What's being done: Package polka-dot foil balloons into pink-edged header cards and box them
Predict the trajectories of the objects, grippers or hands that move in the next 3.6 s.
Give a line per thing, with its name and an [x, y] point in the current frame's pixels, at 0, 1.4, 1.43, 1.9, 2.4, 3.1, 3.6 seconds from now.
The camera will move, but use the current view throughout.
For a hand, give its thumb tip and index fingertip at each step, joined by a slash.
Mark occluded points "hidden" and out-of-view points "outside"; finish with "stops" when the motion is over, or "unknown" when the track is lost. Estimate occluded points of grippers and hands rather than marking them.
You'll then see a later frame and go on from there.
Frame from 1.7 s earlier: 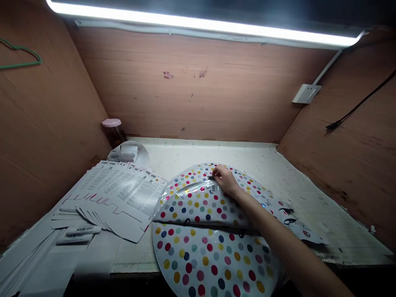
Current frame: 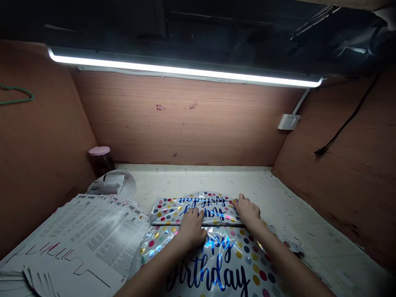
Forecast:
polka-dot birthday foil balloon: [198, 211] outside outside outside outside outside outside
left hand: [205, 233]/[205, 215] outside outside outside outside outside outside/[155, 294]
right hand: [236, 206]/[239, 204] outside outside outside outside outside/[157, 288] outside/[157, 296]

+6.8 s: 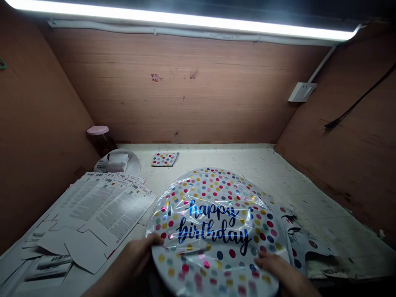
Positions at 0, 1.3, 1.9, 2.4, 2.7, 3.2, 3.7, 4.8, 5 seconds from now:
polka-dot birthday foil balloon: [213, 231] [213, 240] [208, 222] [213, 213] [216, 250] [217, 259] [208, 234] [217, 239] [207, 232]
left hand: [156, 245]/[162, 245] [145, 268]/[150, 263] [163, 212]/[157, 203] [223, 249]/[218, 217] [210, 263]/[226, 250] [210, 287]/[225, 283] [192, 239]/[185, 227] [198, 252]/[196, 238] [191, 238]/[183, 223]
right hand: [265, 271]/[255, 267] [286, 260]/[274, 257] [255, 207]/[256, 213] [245, 250]/[233, 238] [236, 255]/[239, 255] outside/[227, 277] [229, 231]/[226, 239] [231, 242]/[227, 248] [223, 227]/[222, 227]

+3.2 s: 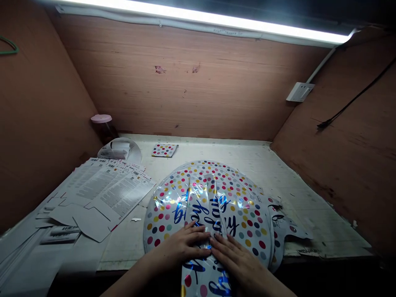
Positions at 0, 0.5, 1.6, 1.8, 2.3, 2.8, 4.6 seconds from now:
polka-dot birthday foil balloon: [206, 235] [200, 217] [208, 221] [200, 215] [199, 242] [205, 228] [164, 148]
polka-dot birthday foil balloon: [235, 214] [235, 214] [235, 214] [235, 214] [235, 214] [235, 214] [210, 205]
left hand: [199, 260]/[212, 257] [186, 222]/[180, 212] [190, 232]/[190, 221] [185, 221]/[179, 208] [191, 286]/[204, 243] [187, 227]/[188, 234] [186, 273]/[197, 265]
right hand: [230, 272]/[214, 252] [219, 217]/[217, 224] [221, 226]/[216, 232] [215, 213]/[214, 214] [214, 263]/[202, 255] [221, 226]/[218, 231] [230, 252]/[228, 263]

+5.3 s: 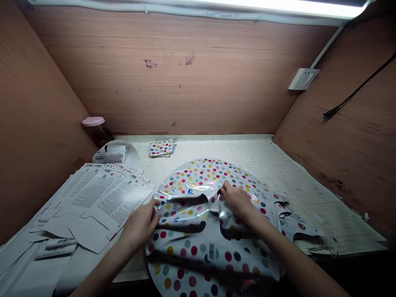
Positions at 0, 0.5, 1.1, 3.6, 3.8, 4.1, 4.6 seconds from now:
polka-dot birthday foil balloon: [210, 231] [208, 200] [208, 202] [217, 156] [239, 226] [212, 236] [207, 221]
left hand: [158, 214]/[164, 209] [189, 225]/[185, 205] [172, 216]/[173, 194] [214, 163]/[217, 160] [227, 222]/[240, 218] [206, 269]/[218, 264] [191, 225]/[187, 215]
right hand: [222, 189]/[224, 192] [233, 225]/[224, 205] [253, 212]/[239, 201] [227, 210]/[225, 195] [236, 226]/[235, 206] [235, 291]/[222, 282] [221, 231]/[219, 221]

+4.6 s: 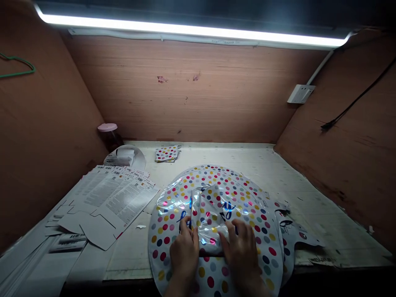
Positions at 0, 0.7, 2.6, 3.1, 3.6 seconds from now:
polka-dot birthday foil balloon: [209, 223] [207, 263] [169, 154] stops
polka-dot birthday foil balloon: [232, 210] [232, 210] [232, 210] [214, 205] [211, 205]
left hand: [193, 228]/[189, 218] [193, 291]/[206, 277] [164, 149]/[159, 148] [181, 241]/[187, 221] [194, 236]/[198, 213]
right hand: [222, 234]/[220, 225] outside/[213, 290] unknown

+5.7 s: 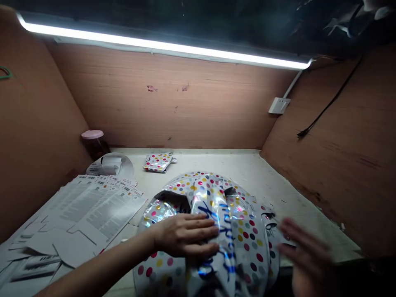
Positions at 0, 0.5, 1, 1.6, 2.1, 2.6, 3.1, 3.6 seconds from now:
polka-dot birthday foil balloon: [209, 235] [191, 251] [197, 244] [189, 238] [191, 229] [192, 226] [194, 269] [197, 244]
left hand: [204, 252]/[216, 250] [173, 260]/[186, 249] [183, 248]/[194, 239] [173, 256]/[177, 251] [177, 230]/[171, 221] [174, 232]/[176, 224] outside/[184, 290] [174, 238]/[174, 248]
right hand: outside/[253, 254] [228, 248]/[217, 245] [217, 194]/[209, 184] [207, 252]/[203, 263] [187, 261]/[183, 239] [187, 254]/[181, 226] outside [208, 228]/[208, 219]

